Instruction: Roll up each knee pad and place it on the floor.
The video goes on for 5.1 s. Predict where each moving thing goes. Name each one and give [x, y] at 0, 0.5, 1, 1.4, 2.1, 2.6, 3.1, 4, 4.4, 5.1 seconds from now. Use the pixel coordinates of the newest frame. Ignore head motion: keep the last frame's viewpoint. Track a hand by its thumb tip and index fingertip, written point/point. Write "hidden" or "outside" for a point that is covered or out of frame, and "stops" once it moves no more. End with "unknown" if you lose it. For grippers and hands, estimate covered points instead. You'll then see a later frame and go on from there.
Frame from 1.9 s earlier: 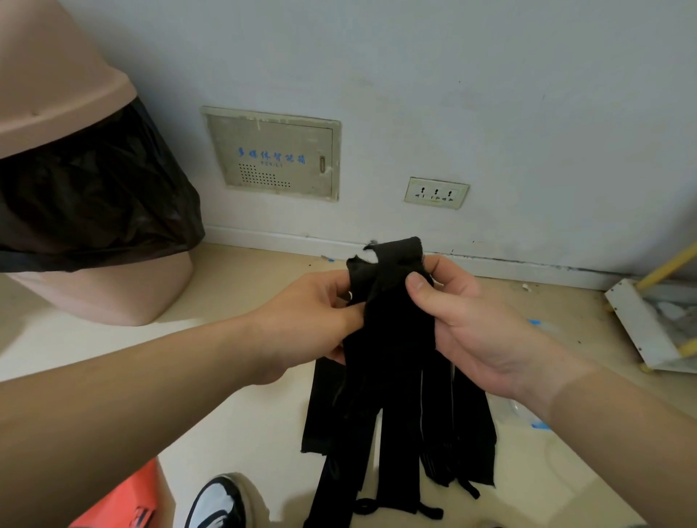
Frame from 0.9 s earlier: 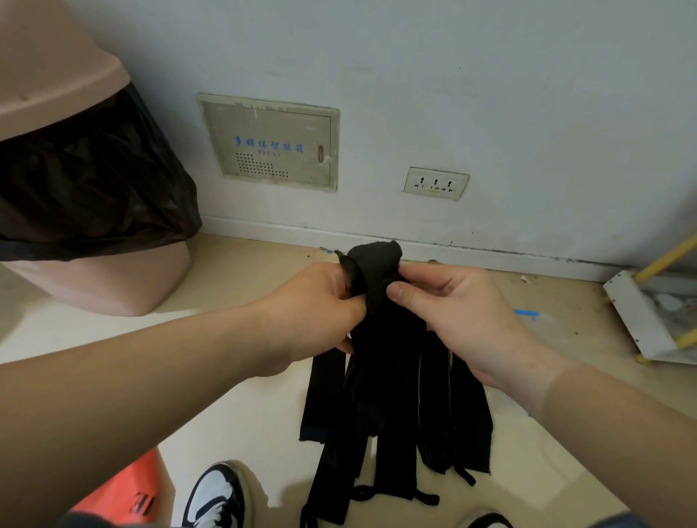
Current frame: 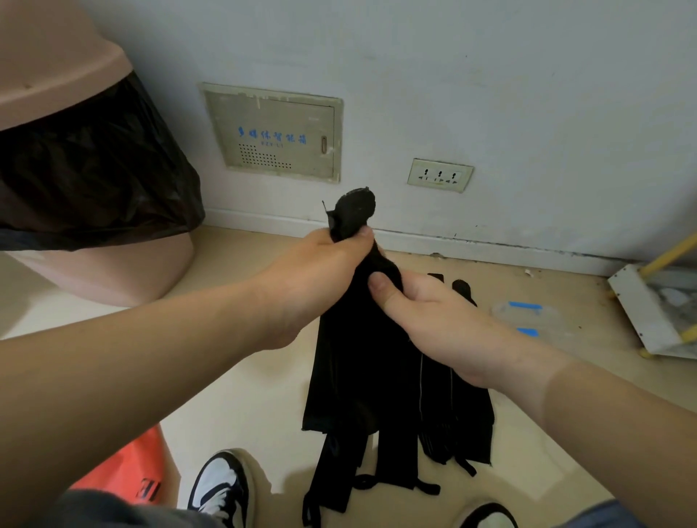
black knee pad wrap with white logo: [365, 327] [387, 315] [390, 320] [375, 255] [389, 295] [378, 299] [377, 281] [374, 279] [381, 298] [365, 297]
left hand: [374, 230]/[383, 264] [401, 258]/[413, 271] [391, 258]/[406, 264] [352, 199]/[365, 210] [395, 258]/[407, 270] [379, 259]/[396, 265] [353, 229]/[361, 260] [352, 254]/[371, 258] [364, 261]/[382, 265] [341, 257]/[380, 245]
right hand: [370, 274]/[352, 294] [404, 223]/[382, 239] [405, 227]/[368, 257] [360, 272]/[352, 272] [393, 241]/[371, 259] [388, 237]/[370, 258] [388, 253]/[366, 259] [386, 290]/[372, 263] [391, 269]/[388, 254] [406, 264]/[385, 247]

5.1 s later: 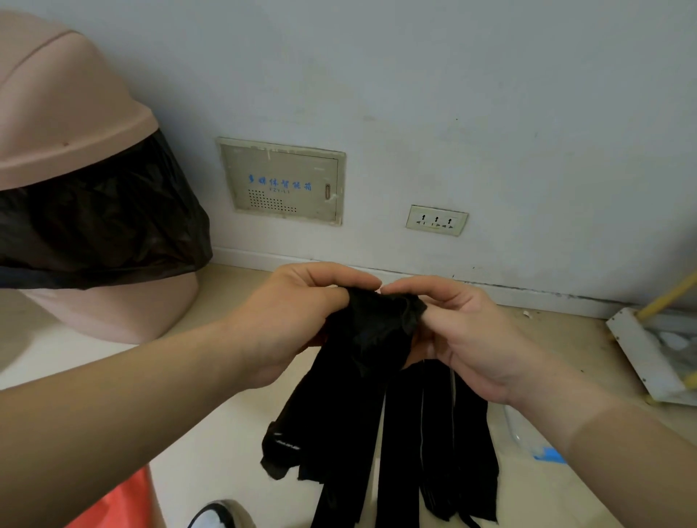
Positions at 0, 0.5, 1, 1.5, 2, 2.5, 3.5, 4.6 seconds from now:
black knee pad wrap with white logo: [365, 343] [394, 354] [367, 354] [376, 355] [358, 362] [384, 357] [367, 356] [372, 351]
left hand: [342, 304]/[379, 294] [370, 285]/[374, 306] [359, 311]/[372, 305] [368, 303]/[387, 302] [359, 306]/[387, 301] [369, 295]/[391, 301] [366, 296]/[374, 303] [369, 292]/[388, 315]
right hand: [403, 312]/[383, 298] [391, 302]/[387, 303] [415, 295]/[378, 294] [390, 297]/[363, 292] [374, 311]/[357, 316] [399, 301]/[375, 291] [390, 313]/[372, 295] [376, 321]/[373, 297]

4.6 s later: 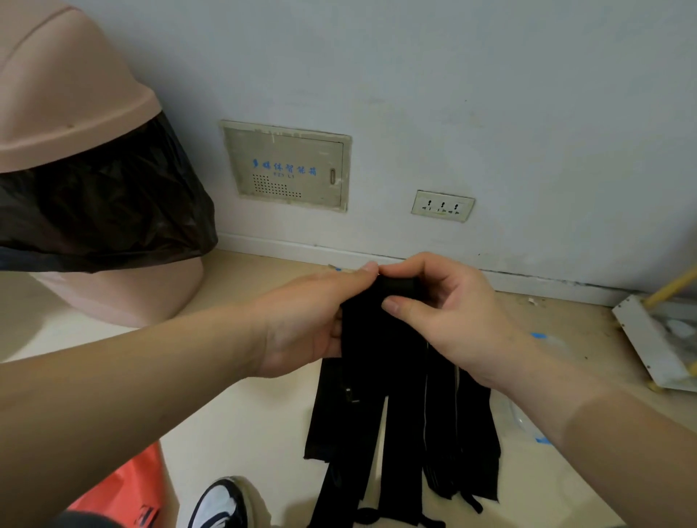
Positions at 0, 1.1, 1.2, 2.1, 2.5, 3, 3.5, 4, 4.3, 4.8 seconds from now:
left hand: [376, 274]/[395, 297] [383, 277]/[381, 277] [383, 279]/[380, 270] [390, 279]/[390, 280] [377, 293]/[382, 274] [371, 273]/[381, 280] [370, 320]/[389, 300] [380, 294]/[381, 277] [383, 290]/[383, 280] [391, 279]/[389, 284]
right hand: [384, 303]/[381, 278] [392, 288]/[377, 262] [397, 262]/[360, 275] [402, 262]/[357, 284] [386, 272]/[357, 299] [387, 287]/[374, 277] [387, 290]/[380, 276] [396, 320]/[366, 280] [402, 262]/[353, 287] [395, 257]/[349, 290]

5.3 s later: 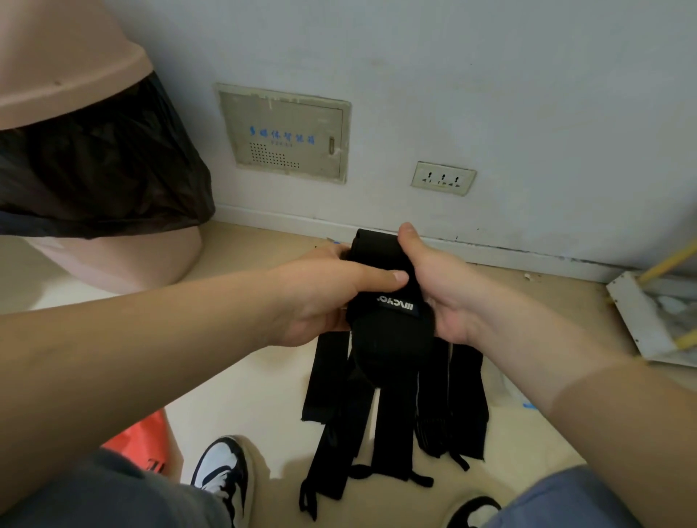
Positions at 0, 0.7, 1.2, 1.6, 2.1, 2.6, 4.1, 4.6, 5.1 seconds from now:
black knee pad wrap with white logo: [390, 299] [403, 274] [407, 277] [399, 285] [373, 292] [377, 320] [367, 290] [375, 276] [381, 286]
left hand: [403, 281]/[398, 269] [400, 300]/[402, 308] [360, 362]/[387, 321] [371, 301]/[353, 235] [353, 220]/[346, 238] [353, 370]/[374, 366] [346, 243]/[358, 246] [348, 245]/[362, 240] [343, 220]/[374, 228]
right hand: [402, 224]/[375, 266] [448, 212]/[419, 242] [454, 205]/[415, 236] [405, 206]/[388, 243] [373, 272]/[364, 279] [414, 249]/[409, 256] [372, 253]/[360, 240] [380, 241]/[373, 224] [403, 258]/[380, 237]

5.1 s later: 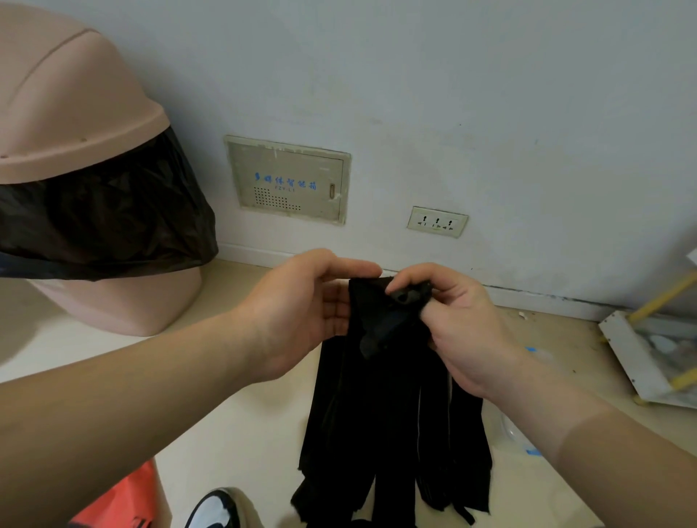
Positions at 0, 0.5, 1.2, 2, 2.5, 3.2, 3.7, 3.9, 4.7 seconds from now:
black knee pad wrap with white logo: [387, 337] [365, 337] [380, 345] [385, 337] [384, 336] [388, 343] [384, 330] [387, 334] [380, 323]
left hand: [350, 274]/[379, 282] [359, 290]/[371, 280] [361, 298]/[387, 286] [363, 278]/[380, 278] [370, 271]/[381, 294] [376, 266]/[392, 293] [382, 269]/[378, 266] [382, 278]/[378, 278] [387, 276]/[387, 277]
right hand: [406, 308]/[386, 293] [387, 298]/[367, 277] [393, 297]/[373, 288] [397, 268]/[370, 277] [394, 290]/[374, 268] [378, 310]/[388, 286] [393, 268]/[376, 278] [386, 276]/[377, 283] [386, 290]/[384, 271]

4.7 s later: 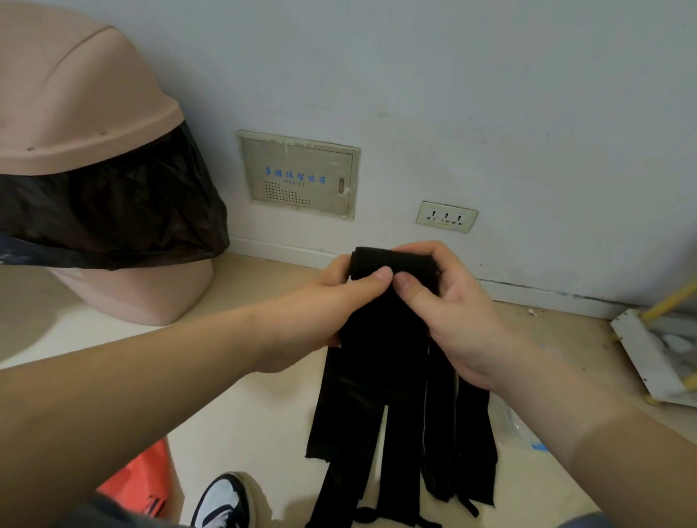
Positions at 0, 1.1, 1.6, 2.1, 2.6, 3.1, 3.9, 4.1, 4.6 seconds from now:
black knee pad wrap with white logo: [387, 310] [416, 317] [415, 320] [405, 317] [405, 313] [411, 310] [425, 281] [423, 280] [408, 284]
left hand: [394, 264]/[394, 267] [406, 228]/[408, 265] [433, 272]/[420, 272] [404, 250]/[424, 279] [401, 292]/[406, 266] [401, 260]/[412, 282] [393, 303]/[398, 301] [378, 282]/[391, 287] [391, 280]/[395, 298]
right hand: [393, 278]/[391, 260] [423, 280]/[408, 257] [447, 250]/[381, 278] [395, 311]/[406, 267] [415, 273]/[386, 290] [399, 340]/[406, 274] [443, 275]/[413, 268] [436, 275]/[411, 270] [401, 290]/[398, 274]

